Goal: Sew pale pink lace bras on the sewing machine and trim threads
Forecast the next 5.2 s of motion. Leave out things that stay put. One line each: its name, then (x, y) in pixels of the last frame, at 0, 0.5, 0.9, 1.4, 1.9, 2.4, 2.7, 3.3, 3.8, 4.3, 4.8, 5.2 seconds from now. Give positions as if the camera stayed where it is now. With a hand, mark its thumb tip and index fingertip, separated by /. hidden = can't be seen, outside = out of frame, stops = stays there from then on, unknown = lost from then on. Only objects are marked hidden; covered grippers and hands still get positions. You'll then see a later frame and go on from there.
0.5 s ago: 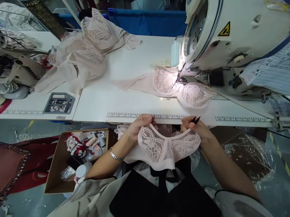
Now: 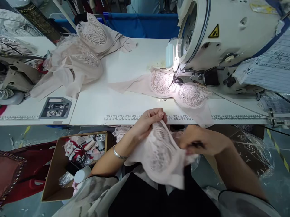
pale pink floral lace bra: (162, 157) (184, 146) (181, 148) (168, 147) (162, 142) (163, 142) (163, 140) (163, 140) (163, 140) (165, 144) (181, 147) (182, 147)
small black thread snips: (196, 145) (196, 142) (192, 142) (192, 140) (216, 134) (217, 132) (215, 131) (212, 127) (212, 128) (232, 135) (213, 138) (216, 136)
left hand: (168, 116)/(159, 119) (181, 141)/(182, 134) (177, 136)/(179, 133) (170, 136)/(169, 134) (155, 126)/(155, 124) (156, 126)/(154, 124) (155, 125)/(154, 122) (154, 124)/(153, 121) (154, 123)/(152, 120) (162, 132)/(160, 127) (191, 136)/(187, 143) (190, 134)/(187, 141)
right hand: (195, 154)/(185, 145) (180, 138)/(179, 144) (177, 136)/(175, 140) (188, 135)/(185, 141) (202, 132)/(202, 137) (200, 132)/(206, 137) (198, 129)/(206, 135) (195, 125)/(199, 125) (195, 125)/(197, 129) (208, 136)/(214, 141) (192, 140)/(198, 132) (198, 140)/(200, 134)

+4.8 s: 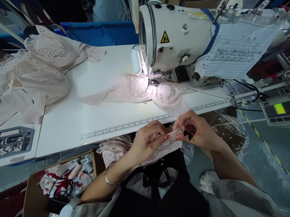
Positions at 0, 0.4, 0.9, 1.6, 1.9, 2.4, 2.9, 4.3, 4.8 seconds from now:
pale pink floral lace bra: (163, 148) (165, 148) (166, 147) (169, 146) (168, 145) (167, 147) (164, 145) (148, 147) (144, 146)
small black thread snips: (189, 131) (191, 129) (191, 128) (192, 127) (190, 121) (177, 124) (184, 128) (167, 139) (171, 91)
left hand: (170, 135)/(168, 143) (169, 133)/(167, 140) (171, 131)/(169, 139) (178, 130)/(174, 131) (178, 126)/(176, 129) (176, 129)/(174, 131) (174, 124)/(173, 125) (130, 146)/(132, 149) (146, 99)/(150, 99)
right hand: (172, 138)/(177, 129) (176, 137)/(178, 131) (175, 133)/(178, 129) (177, 126)/(178, 129) (192, 117)/(183, 125) (172, 128)/(176, 124) (179, 132)/(176, 131) (169, 137)/(168, 139) (166, 91)/(165, 90)

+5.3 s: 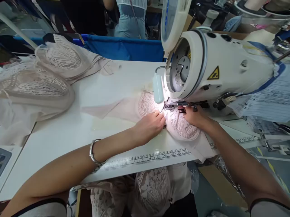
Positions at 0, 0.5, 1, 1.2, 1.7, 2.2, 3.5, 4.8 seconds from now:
pale pink lace bra: (167, 118) (164, 119) (163, 118) (163, 118) (168, 118) (165, 121) (159, 123) (147, 107)
small black thread snips: (182, 110) (176, 119) (175, 120) (176, 116) (177, 112) (175, 121) (178, 124) (176, 125)
left hand: (157, 121)/(158, 125) (153, 116)/(162, 114) (152, 112)/(160, 114) (153, 112)/(160, 113) (163, 126)/(165, 116) (157, 120)/(164, 114) (163, 120)/(166, 120) (158, 118)/(161, 115)
right hand: (182, 111)/(176, 107) (181, 117)/(164, 112) (180, 117)/(166, 112) (175, 115)/(171, 117) (174, 112)/(173, 112) (182, 118)/(166, 112) (176, 116)/(167, 120) (175, 117)/(165, 117)

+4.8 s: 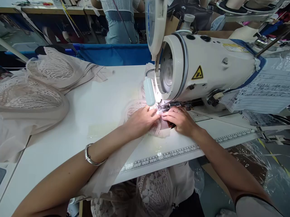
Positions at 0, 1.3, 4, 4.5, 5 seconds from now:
pale pink lace bra: (141, 110) (140, 108) (133, 94) stops
pale pink lace bra: (35, 93) (35, 93) (152, 148) (143, 146) (150, 155)
small black thread snips: (172, 125) (176, 126) (161, 152) (162, 140) (155, 147)
right hand: (171, 117)/(161, 119) (169, 120)/(166, 124) (165, 156)/(163, 164) (149, 145)/(160, 146) (145, 159)/(158, 158)

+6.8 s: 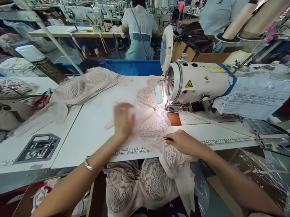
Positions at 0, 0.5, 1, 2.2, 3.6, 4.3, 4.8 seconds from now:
pale pink lace bra: (159, 140) (173, 135) stops
small black thread snips: (169, 139) (174, 116) (172, 118) (169, 120) (169, 121) (168, 121) (171, 119)
left hand: (137, 116)/(137, 109) (167, 122)/(170, 121) (168, 128)/(166, 117) (168, 126)/(166, 117) (167, 124)/(166, 114) (167, 123)/(166, 114) (165, 125)/(168, 122)
right hand: (167, 139)/(165, 143) (172, 115)/(172, 118) (170, 117)/(170, 119) (171, 117)/(166, 115) (173, 118)/(166, 113) (172, 119)/(165, 113) (172, 118)/(167, 116)

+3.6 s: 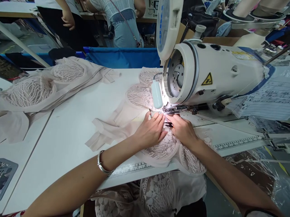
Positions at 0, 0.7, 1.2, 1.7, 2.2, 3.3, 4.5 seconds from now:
pale pink lace bra: (174, 146) (175, 146) (176, 145) (171, 139) (170, 139) (168, 133) (169, 128)
small black thread snips: (169, 124) (168, 124) (172, 122) (168, 119) (181, 138) (176, 125) (177, 124)
left hand: (168, 130)/(165, 117) (167, 129)/(165, 117) (165, 131)/(167, 126) (166, 131)/(163, 126) (167, 132)/(165, 131) (167, 132)/(166, 124) (168, 131)/(165, 122)
right hand: (173, 121)/(164, 115) (173, 122)/(164, 115) (173, 121)/(167, 118) (172, 117)/(167, 119) (177, 132)/(180, 135) (178, 122)/(166, 118) (181, 122)/(169, 117)

